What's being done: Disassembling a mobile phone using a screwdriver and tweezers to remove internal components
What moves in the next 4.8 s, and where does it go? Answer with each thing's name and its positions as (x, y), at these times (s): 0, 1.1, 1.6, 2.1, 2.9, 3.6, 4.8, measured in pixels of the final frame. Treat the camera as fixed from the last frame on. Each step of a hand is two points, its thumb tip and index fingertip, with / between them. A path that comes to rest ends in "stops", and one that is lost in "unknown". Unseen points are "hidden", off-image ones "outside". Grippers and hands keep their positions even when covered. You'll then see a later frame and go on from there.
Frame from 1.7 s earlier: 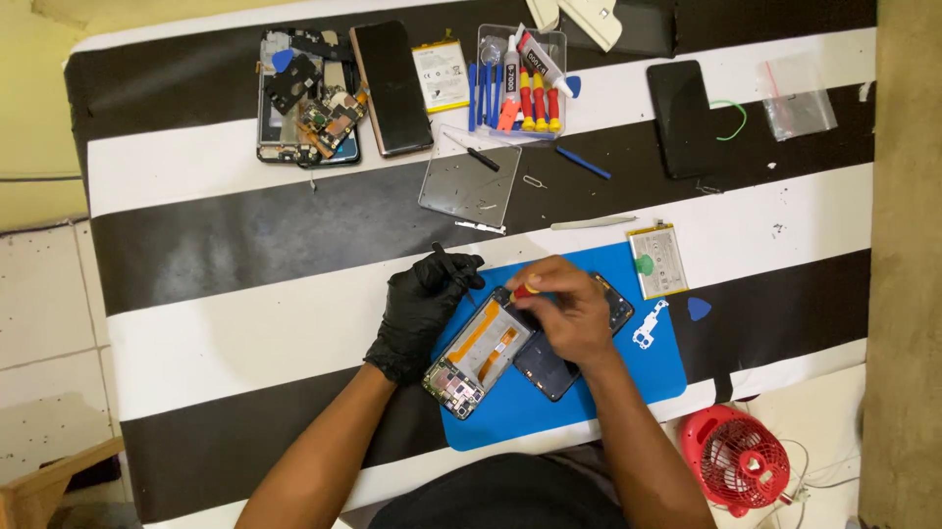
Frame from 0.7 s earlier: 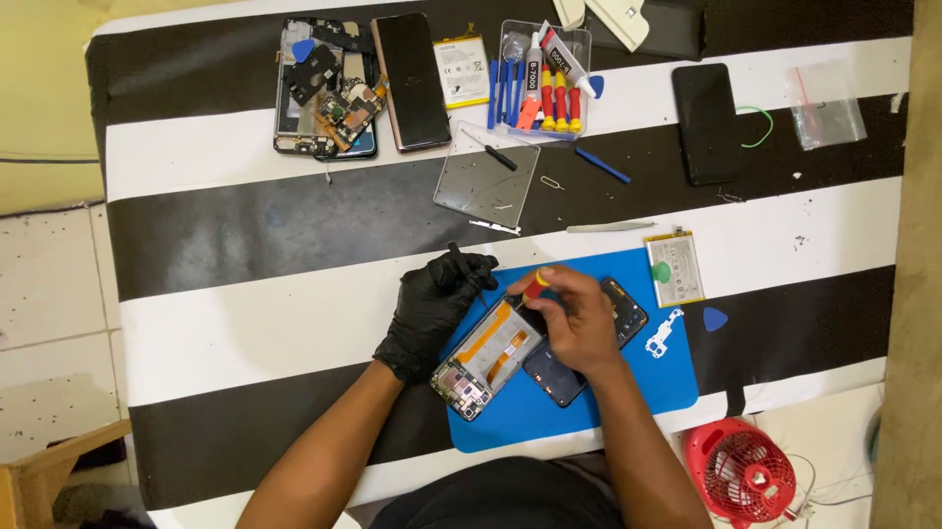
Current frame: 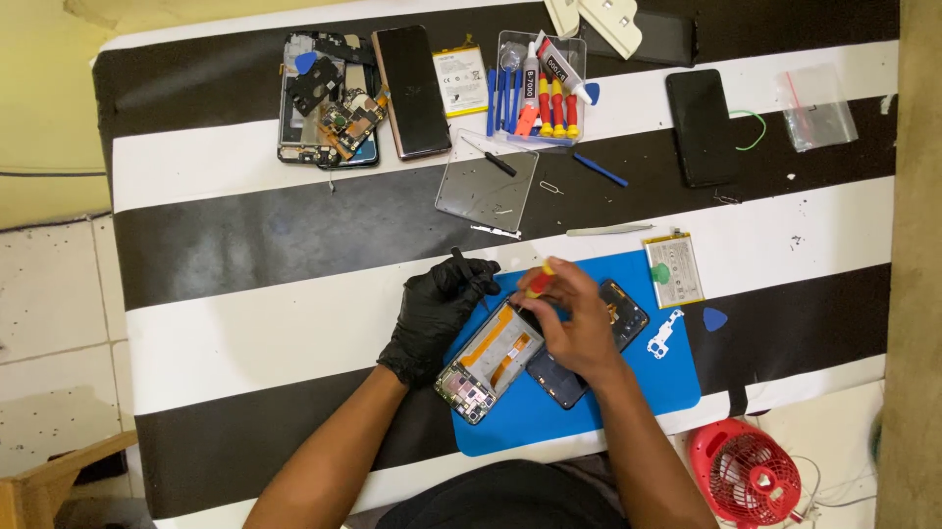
red and yellow screwdriver: (539, 282) (582, 331) (583, 303) (595, 299) (561, 322) stops
metal tweezers: (471, 278) (468, 278) (470, 276) (472, 275) (579, 354) stops
left hand: (497, 282)/(492, 273) (491, 282)/(484, 271) (497, 279)/(496, 266) (491, 278)/(490, 259) (537, 348)/(537, 330) (493, 287)/(501, 275) (496, 299)/(500, 273)
right hand: (531, 300)/(550, 255) (569, 337)/(607, 316) (562, 316)/(613, 275) (592, 320)/(604, 283) (551, 355)/(560, 344) (560, 346)/(572, 348) (562, 346)/(572, 351)

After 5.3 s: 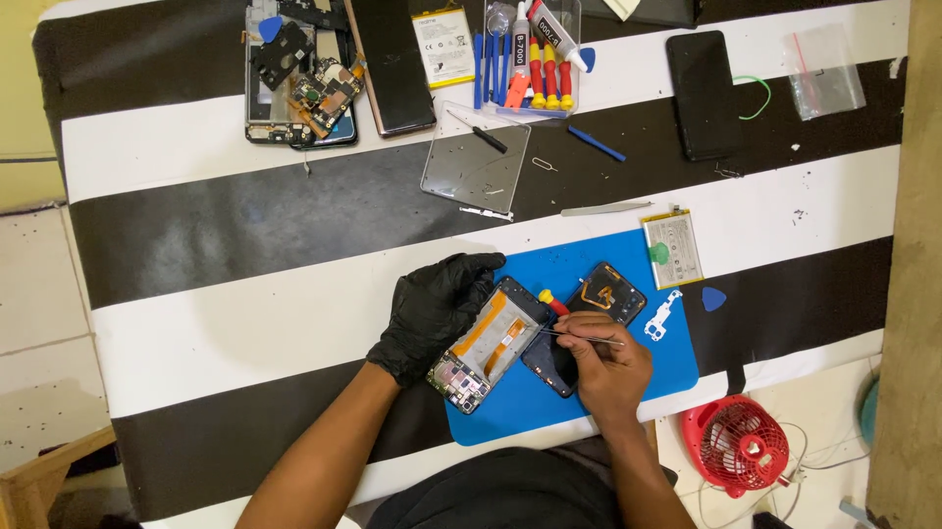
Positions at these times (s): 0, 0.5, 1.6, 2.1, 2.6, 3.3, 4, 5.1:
metal tweezers: (583, 338) (583, 338) (584, 336) (585, 336) (584, 336) (587, 335) (585, 335) (623, 310)
right hand: (561, 334)/(573, 336) (562, 332)/(570, 333) (562, 332)/(572, 336) (564, 332)/(571, 332) (564, 331)/(572, 333) (566, 331)/(575, 333) (565, 332)/(574, 336) (592, 300)/(602, 303)

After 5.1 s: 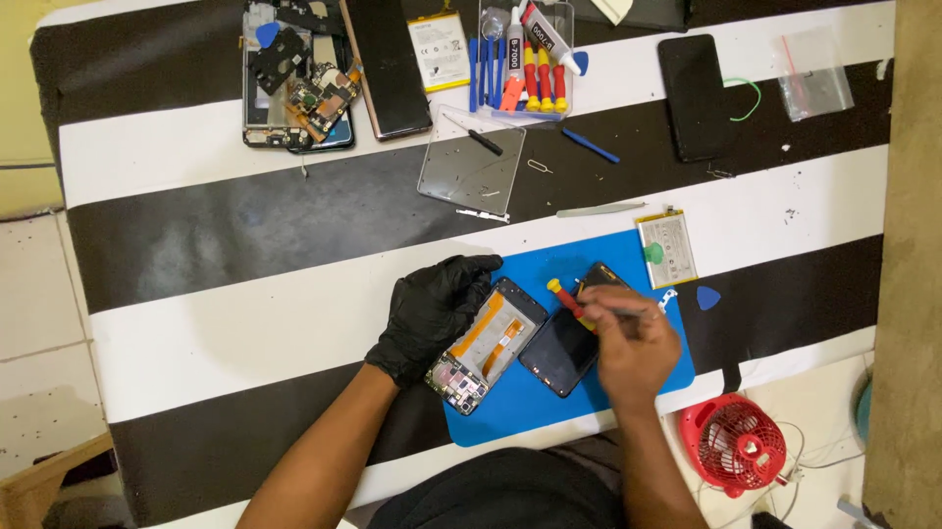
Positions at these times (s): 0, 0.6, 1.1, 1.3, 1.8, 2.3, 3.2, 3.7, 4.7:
red and yellow screwdriver: (570, 303) (570, 303) (570, 303) (570, 303) (570, 303) (569, 302) (550, 237) (542, 223) (545, 236)
metal tweezers: (618, 309) (576, 335) (625, 290) (620, 281) (586, 318) (519, 267) (443, 255) (429, 247) (407, 184)
left hand: (485, 282)/(494, 261) (488, 280)/(494, 259) (496, 281)/(484, 254) (488, 287)/(494, 256) (490, 287)/(503, 264) (490, 288)/(487, 274) (463, 259)/(475, 255) (445, 255)/(460, 255) (424, 187)/(439, 175)
right hand: (588, 299)/(597, 302) (551, 330)/(559, 334) (606, 277)/(614, 287) (596, 267)/(603, 271) (554, 314)/(567, 313) (550, 290)/(568, 272) (538, 247)/(567, 206) (530, 261)/(556, 225) (528, 262)/(564, 237)

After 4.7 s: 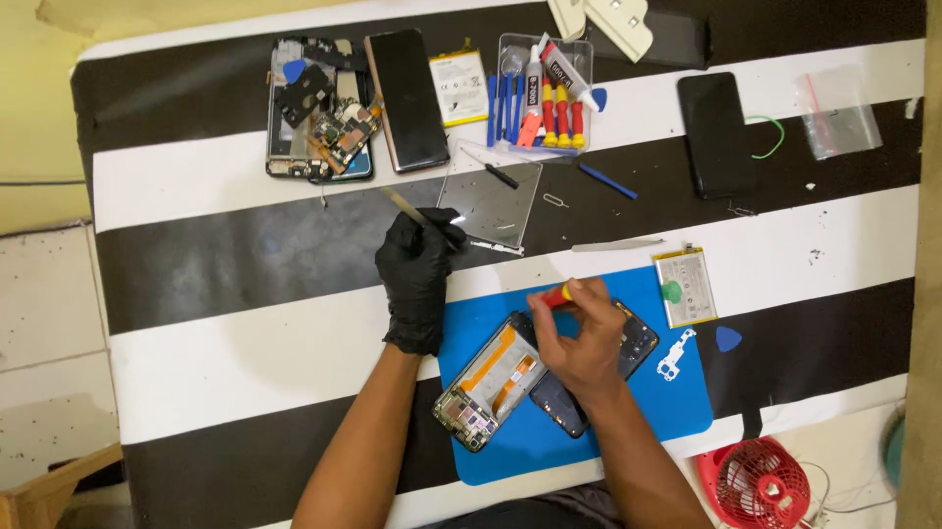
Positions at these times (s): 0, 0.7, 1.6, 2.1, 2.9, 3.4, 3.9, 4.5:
red and yellow screwdriver: (553, 297) (524, 300) (542, 292) stops
metal tweezers: (419, 219) (401, 206) (407, 202) (410, 204) (417, 205) stops
left hand: (436, 222)/(451, 211) (419, 198)/(433, 207) (430, 200)/(438, 203) (428, 208)/(444, 200) (431, 202)/(447, 203) stops
right hand: (538, 300)/(575, 278) (505, 315)/(518, 286) (543, 299)/(555, 274) (531, 302)/(542, 291) (538, 311)/(554, 292) (538, 310)/(551, 285) (533, 312)/(546, 285) (524, 309)/(542, 289)

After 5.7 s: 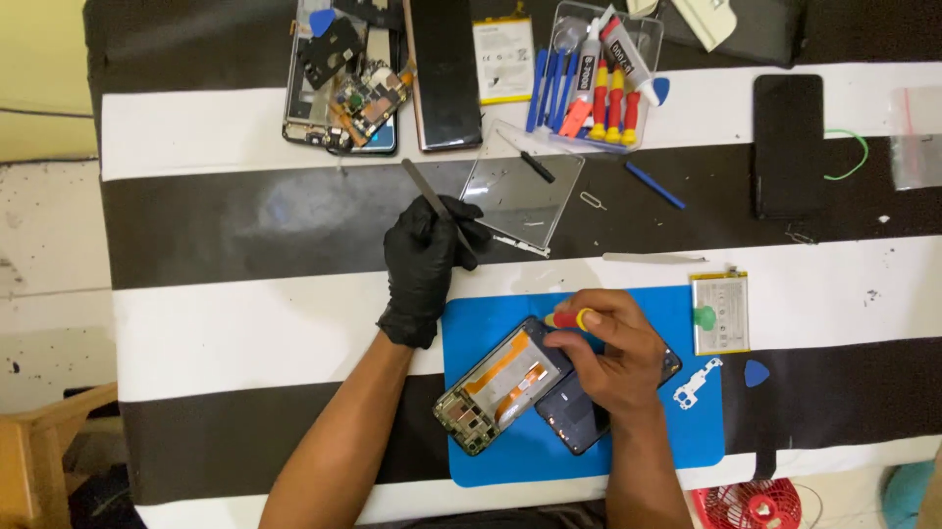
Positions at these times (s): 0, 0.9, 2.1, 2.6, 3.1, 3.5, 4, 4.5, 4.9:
red and yellow screwdriver: (568, 319) (577, 308) (567, 322) (558, 325) (562, 327) (570, 324) (581, 314) (561, 321) (548, 338)
metal tweezers: (437, 206) (467, 262) (484, 279) stops
left hand: (476, 205)/(472, 204) (492, 264)/(491, 248) (492, 283)/(498, 267) (485, 288)/(499, 261) (502, 287)/(504, 275) (507, 285)/(502, 262) (503, 283)/(499, 254) (508, 289)/(501, 256) (511, 291)/(505, 258)
right hand: (555, 329)/(582, 315) (562, 320)/(593, 290) (570, 328)/(583, 317) (561, 330)/(570, 315) (562, 327)/(574, 317) (563, 330)/(586, 311) (567, 325)/(611, 292) (543, 329)/(582, 303) (545, 339)/(551, 333)

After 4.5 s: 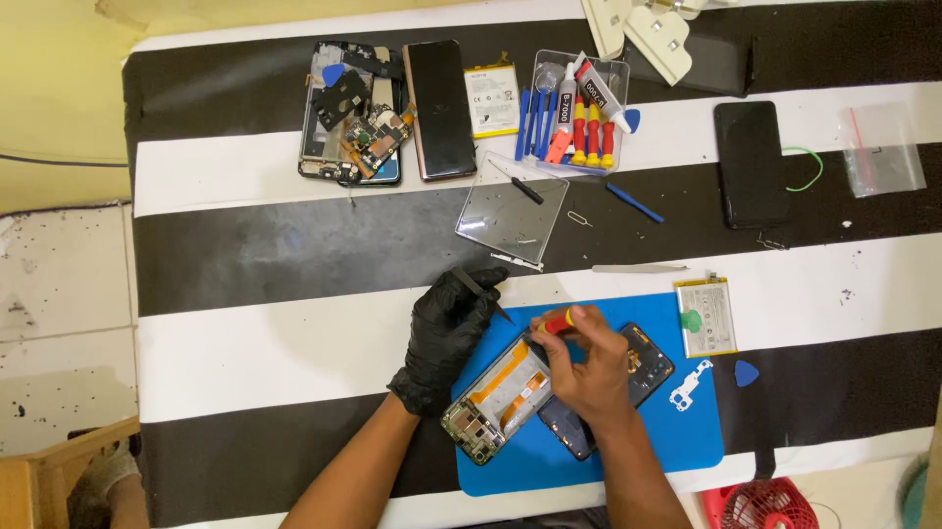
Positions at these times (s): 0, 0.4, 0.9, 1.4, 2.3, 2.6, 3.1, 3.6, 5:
red and yellow screwdriver: (555, 323) (543, 337) (536, 333) (548, 343) (551, 326) (559, 337) (547, 335) (549, 332) (560, 327)
left hand: (505, 298)/(497, 268) (508, 299)/(500, 269) (487, 301)/(499, 274) (486, 300)/(500, 274) (509, 297)/(504, 275) (509, 293)/(503, 275) (512, 297)/(505, 274) stops
right hand: (539, 333)/(573, 304) (540, 340)/(545, 332) (542, 341)/(536, 333) (568, 344)/(557, 342) (548, 334)/(559, 315) (571, 329)/(565, 329) (556, 336)/(550, 324) (540, 347)/(557, 319) (550, 342)/(575, 314)

